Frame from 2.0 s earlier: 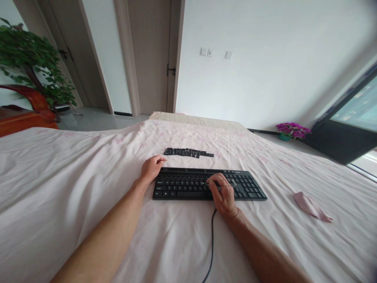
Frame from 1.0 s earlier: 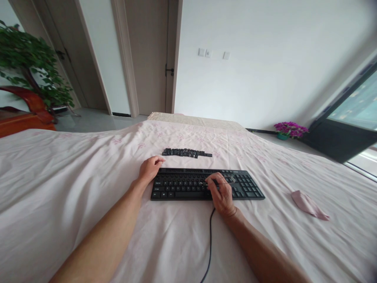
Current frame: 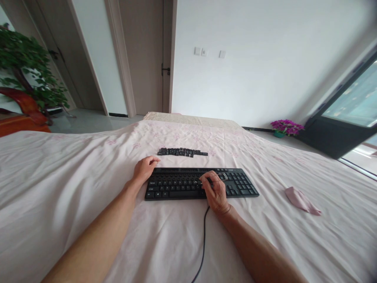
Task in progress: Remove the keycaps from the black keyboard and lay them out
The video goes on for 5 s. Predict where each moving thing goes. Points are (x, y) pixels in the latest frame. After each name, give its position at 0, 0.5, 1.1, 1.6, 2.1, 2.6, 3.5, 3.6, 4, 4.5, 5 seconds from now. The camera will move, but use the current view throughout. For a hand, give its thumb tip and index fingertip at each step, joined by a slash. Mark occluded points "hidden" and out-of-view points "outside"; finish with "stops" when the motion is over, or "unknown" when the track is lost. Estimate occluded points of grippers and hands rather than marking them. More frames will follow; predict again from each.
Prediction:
metal wire keycap puller: (211, 179) (211, 179) (212, 179) (212, 179) (218, 170) (214, 175) (214, 176) (214, 176) (212, 174) (209, 171) (208, 170)
left hand: (156, 162)/(159, 161) (156, 162)/(159, 161) (157, 162)/(159, 160) (158, 159)/(161, 160) (159, 159)/(161, 164) (159, 161)/(162, 162) (164, 158)/(167, 159) (171, 159)/(175, 161) (197, 176)/(202, 174) (200, 179)/(201, 178) (205, 179)/(202, 178)
right hand: (204, 178)/(201, 181) (205, 177)/(201, 181) (204, 177)/(201, 181) (205, 176)/(202, 180) (218, 167)/(212, 169) (212, 170)/(210, 172) (208, 172)/(206, 177) (208, 172)/(207, 176) (207, 172)/(206, 175) stops

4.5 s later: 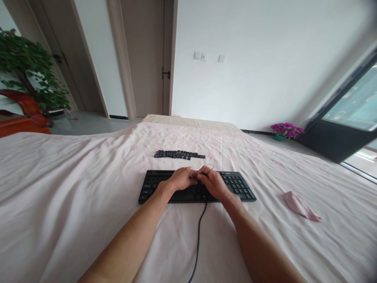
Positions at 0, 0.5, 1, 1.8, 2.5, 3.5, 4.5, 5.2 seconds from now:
metal wire keycap puller: (204, 175) (204, 173) (211, 174) (205, 170) (201, 158) (211, 163) (211, 174) (218, 176)
small black keycap: hidden hidden hidden (197, 171) (194, 158) stops
left hand: (196, 183)/(197, 182) (201, 182)/(197, 181) (200, 180)/(203, 176) (194, 171)/(193, 159) (188, 169)/(194, 167) (190, 171)/(195, 170) (201, 182)/(202, 181) (204, 181)/(207, 178)
right hand: (199, 175)/(198, 177) (200, 174)/(198, 177) (205, 171)/(202, 175) (200, 170)/(198, 169) (196, 158)/(195, 157) (212, 155)/(205, 159) (205, 173)/(204, 177) (213, 173)/(207, 176)

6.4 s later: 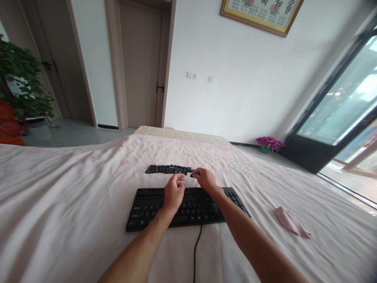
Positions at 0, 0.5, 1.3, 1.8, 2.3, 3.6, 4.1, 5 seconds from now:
metal wire keycap puller: (200, 175) (197, 172) (200, 168) (210, 190) (212, 194) (212, 191) (207, 191) (200, 172)
small black keycap: hidden hidden hidden hidden hidden hidden (199, 190) (194, 173)
left hand: (182, 184)/(184, 176) (182, 184)/(184, 176) (182, 185)/(187, 178) (185, 187)/(190, 183) (196, 198)/(201, 196) (198, 195)/(199, 182) (197, 193)/(198, 178) (193, 192)/(195, 190)
right hand: (195, 175)/(194, 175) (192, 172)/(191, 172) (197, 163)/(192, 169) (206, 186)/(200, 189) (206, 191)/(201, 196) (211, 189)/(202, 182) (202, 193)/(202, 192) (195, 173)/(195, 172)

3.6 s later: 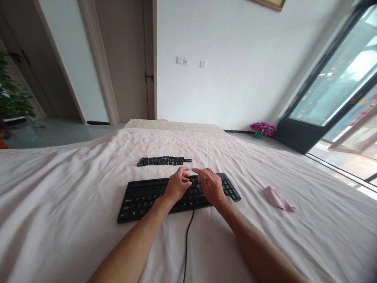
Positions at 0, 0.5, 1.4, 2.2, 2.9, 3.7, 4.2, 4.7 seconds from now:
metal wire keycap puller: (201, 178) (198, 178) (193, 161) (194, 157) (210, 178) (207, 185) stops
small black keycap: hidden (190, 177) (186, 162) stops
left hand: (190, 182)/(190, 170) (188, 180)/(188, 167) (184, 180)/(187, 178) (184, 180)/(187, 178) (186, 182)/(189, 181) (187, 183)/(191, 182) (199, 192)/(201, 187) (202, 185)/(201, 188)
right hand: (200, 176)/(192, 170) (193, 180)/(193, 179) (187, 162)/(187, 161) (189, 153)/(188, 159) (205, 178)/(204, 180) (199, 188)/(198, 189) (200, 181)/(198, 185) (203, 182)/(200, 187)

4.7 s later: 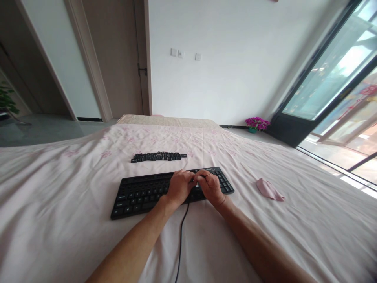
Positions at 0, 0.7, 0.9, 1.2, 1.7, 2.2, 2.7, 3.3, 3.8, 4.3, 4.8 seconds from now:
metal wire keycap puller: (201, 177) (204, 175) (205, 175) (202, 169) (197, 170) (195, 157) (192, 157) (201, 163) (215, 175) (212, 184) (212, 186)
large black keycap: hidden hidden (196, 180) (191, 173) (192, 170) (188, 159) stops
left hand: (197, 179)/(195, 182) (198, 184)/(197, 178) (196, 181)/(196, 176) (188, 171)/(191, 169) (188, 168)/(188, 166) (176, 165)/(175, 158) (176, 166)/(178, 161) (176, 166)/(179, 160) (156, 164)/(162, 161) (121, 184)/(126, 176) (118, 186)/(124, 178)
right hand: (197, 176)/(194, 181) (203, 170)/(199, 176) (206, 169)/(201, 176) (202, 167)/(197, 168) (193, 172)/(191, 169) (189, 158)/(189, 160) (188, 158)/(187, 159) (196, 165)/(197, 165) (215, 165)/(202, 175) (216, 176)/(204, 178) (213, 178)/(204, 180)

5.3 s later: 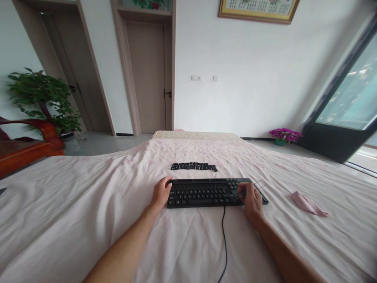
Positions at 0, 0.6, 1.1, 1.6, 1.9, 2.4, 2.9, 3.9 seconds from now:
metal wire keycap puller: (250, 189) (185, 177) (178, 183) (175, 182) (176, 181) (177, 182) stops
left hand: (170, 184)/(173, 177) (168, 184)/(173, 180) (165, 185)/(173, 182) (170, 189)/(175, 186) (176, 192)/(177, 188) (174, 191)/(175, 190) (176, 190)/(175, 191) (174, 191)/(175, 186)
right hand: (250, 182)/(240, 186) (183, 176)/(185, 176) (175, 183)/(175, 184) (171, 184)/(171, 185) (172, 184)/(171, 185) (172, 186)/(171, 186) (175, 186)/(173, 187) (176, 181)/(177, 183)

